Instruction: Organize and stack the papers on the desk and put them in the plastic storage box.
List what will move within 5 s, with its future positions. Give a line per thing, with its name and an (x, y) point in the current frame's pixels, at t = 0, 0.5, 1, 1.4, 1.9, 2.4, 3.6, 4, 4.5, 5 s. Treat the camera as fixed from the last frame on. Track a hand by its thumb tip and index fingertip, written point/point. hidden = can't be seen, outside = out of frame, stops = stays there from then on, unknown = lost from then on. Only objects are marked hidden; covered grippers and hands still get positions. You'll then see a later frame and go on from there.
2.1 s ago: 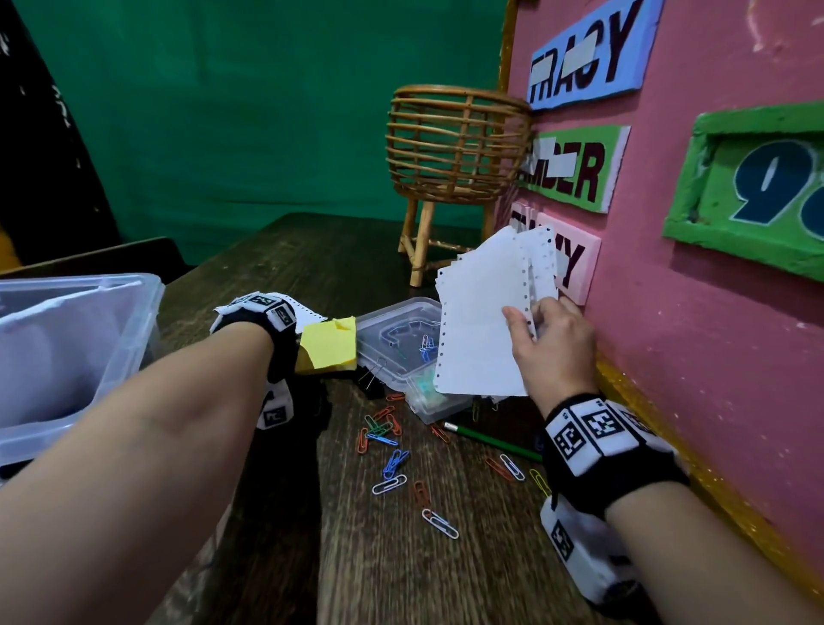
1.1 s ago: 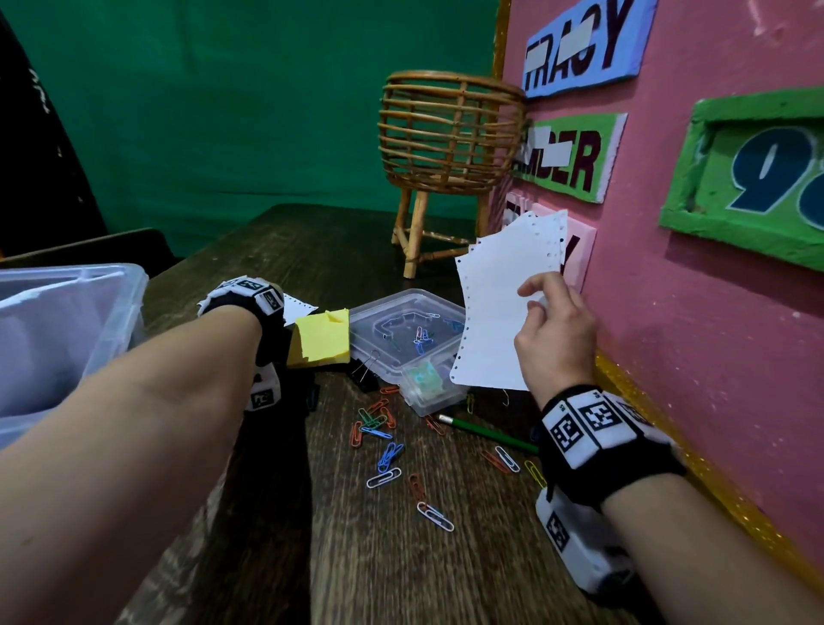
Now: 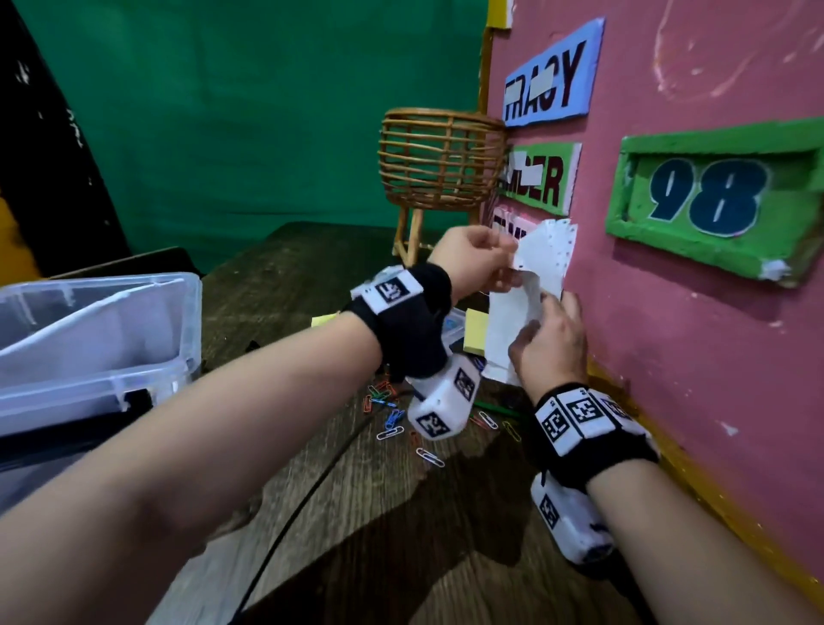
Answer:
stack of white perforated papers: (541, 277) (524, 292) (500, 311) (419, 378) (390, 400) (390, 411) (412, 352) (408, 354) (351, 328) outside
green pencil: (497, 410) (504, 415) (389, 287) (378, 252) (353, 234) (369, 290) (385, 275) (420, 266) (422, 318) (193, 249)
left hand: (508, 253)/(514, 252) (457, 408)/(457, 396) (437, 324)/(408, 327) (403, 326)/(398, 306) (397, 297)/(388, 301) (405, 342)/(398, 337) (383, 284)/(392, 323) (408, 295)/(416, 321) (340, 322)/(344, 297) outside/(21, 125)
right hand: (530, 327)/(536, 298) (554, 335)/(585, 268) (538, 324)/(559, 289) (428, 356)/(437, 317) (400, 324)/(407, 312) (446, 311)/(441, 311) (453, 315)/(495, 225) (417, 282)/(402, 295) (405, 252)/(388, 273) (161, 210)/(182, 226)

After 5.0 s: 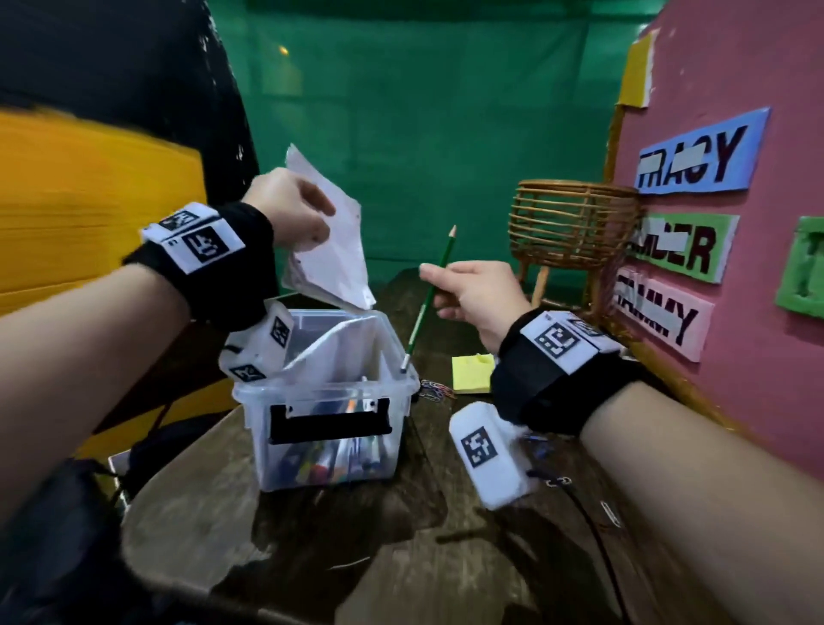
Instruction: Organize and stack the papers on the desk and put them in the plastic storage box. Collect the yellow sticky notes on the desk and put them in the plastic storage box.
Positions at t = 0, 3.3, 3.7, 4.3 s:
stack of white perforated papers: (328, 238) (285, 350) stops
green pencil: (429, 299) hidden hidden (354, 386)
yellow sticky note pad with curled top sheet: (472, 372) hidden hidden (507, 360)

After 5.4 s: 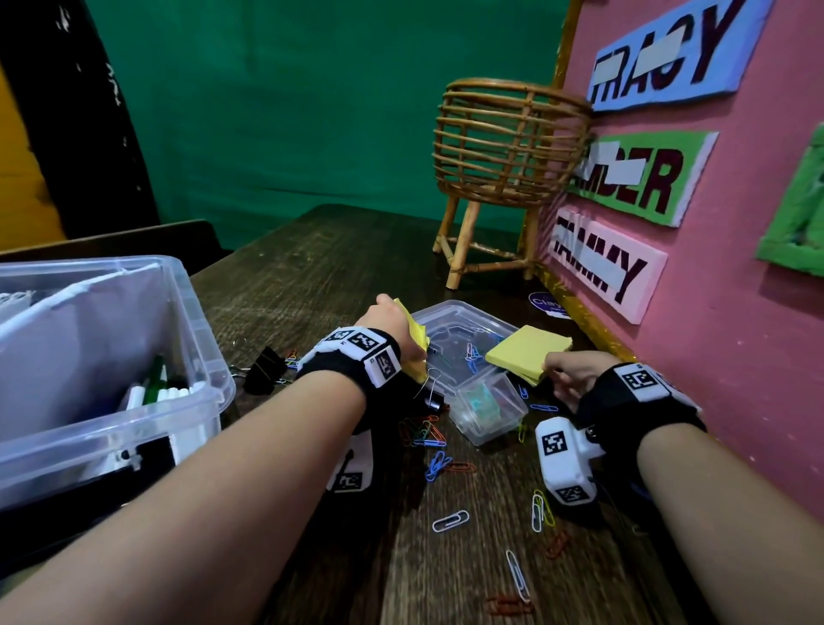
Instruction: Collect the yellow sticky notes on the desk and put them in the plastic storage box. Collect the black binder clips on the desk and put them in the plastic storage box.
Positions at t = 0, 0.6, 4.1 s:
yellow sticky note pad with curled top sheet: (412, 339) (427, 319) outside
yellow sticky note pad: (528, 352) (545, 352) outside
left hand: (426, 351)/(384, 312) (426, 323)/(411, 294) unknown
right hand: (541, 367)/(552, 380) (551, 364)/(547, 361) unknown

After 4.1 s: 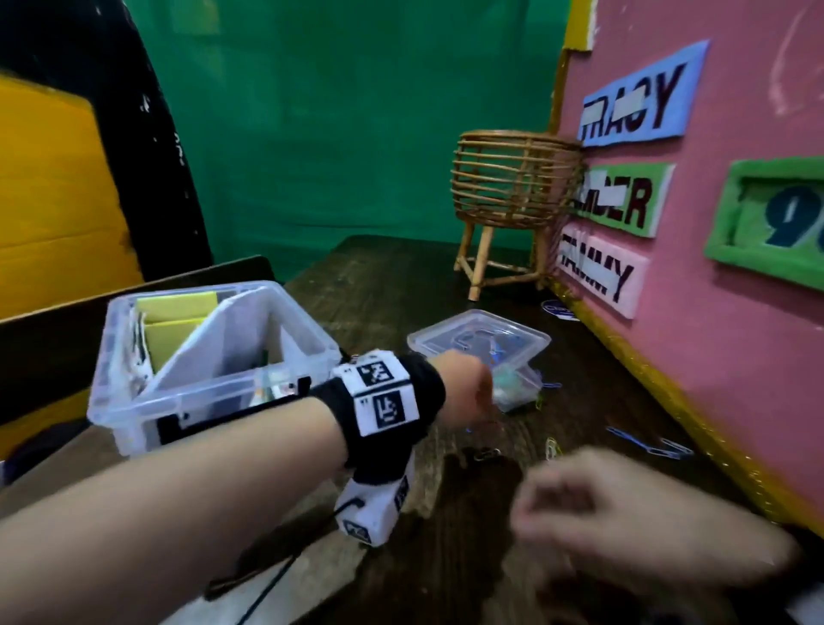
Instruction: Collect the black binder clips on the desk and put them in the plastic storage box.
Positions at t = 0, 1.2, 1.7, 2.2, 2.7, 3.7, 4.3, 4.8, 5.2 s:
black binder clip: (339, 363) (339, 363) hidden hidden hidden (502, 368) (500, 351) (485, 392) (490, 389)
black binder clip: hidden (512, 392) (529, 400) hidden hidden hidden (540, 412) (540, 412) (518, 420)

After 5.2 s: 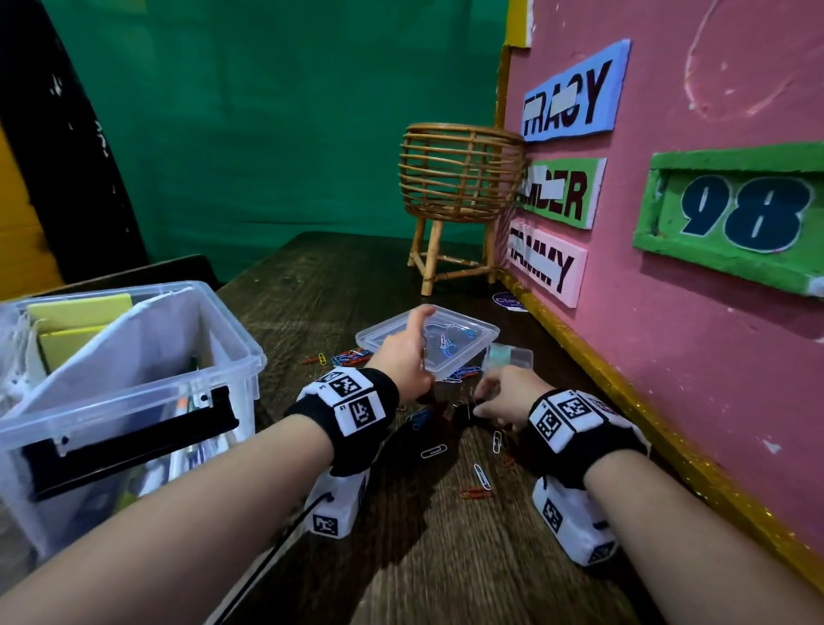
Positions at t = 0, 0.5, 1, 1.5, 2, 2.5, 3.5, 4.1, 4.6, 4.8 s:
black binder clip: (437, 384) (443, 380) (449, 376) (454, 369) (460, 362) (450, 350) (408, 412) (426, 425) hidden hidden
black binder clip: (466, 414) (465, 398) (464, 380) (480, 359) (466, 364) hidden hidden (441, 430) hidden hidden
left hand: (433, 372)/(437, 313) (462, 408)/(454, 398) (448, 351)/(446, 349) (465, 382)/(465, 380) (452, 372)/(451, 358) (452, 355)/(449, 347) (420, 381)/(407, 385) (448, 405)/(442, 390) unknown
right hand: (474, 413)/(475, 400) (456, 408)/(459, 403) (431, 399)/(430, 384) (479, 368)/(468, 362) (443, 387)/(453, 366) (468, 355)/(459, 354) (444, 427)/(445, 416) (449, 434)/(454, 407) unknown

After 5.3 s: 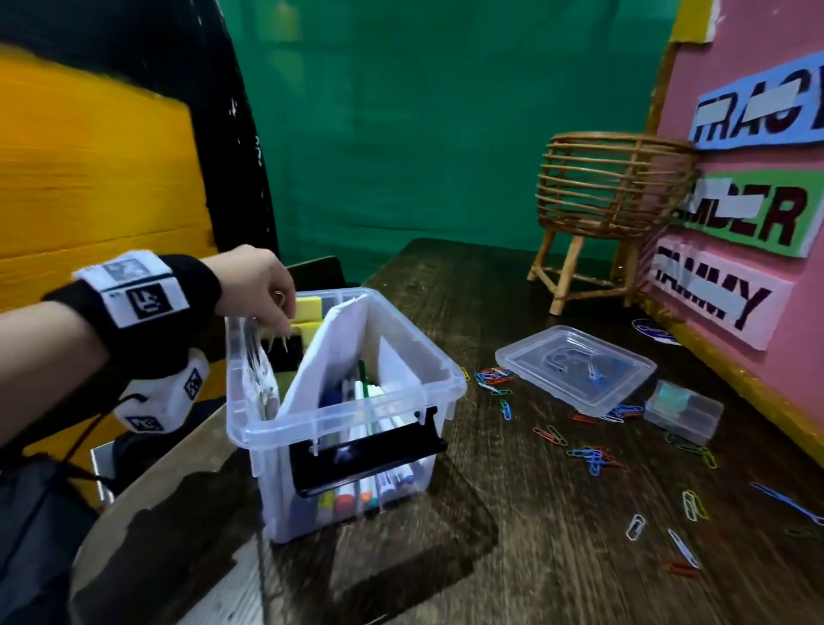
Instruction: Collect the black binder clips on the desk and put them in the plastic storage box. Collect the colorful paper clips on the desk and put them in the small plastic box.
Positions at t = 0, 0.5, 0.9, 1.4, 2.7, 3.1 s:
bunch of blue and white paper clips: (788, 504) (788, 504) (788, 504) (755, 487) (683, 503) (683, 503)
bunch of multicolored paper clips: (493, 379) (493, 379) (493, 379) (493, 379) (499, 373) (576, 431)

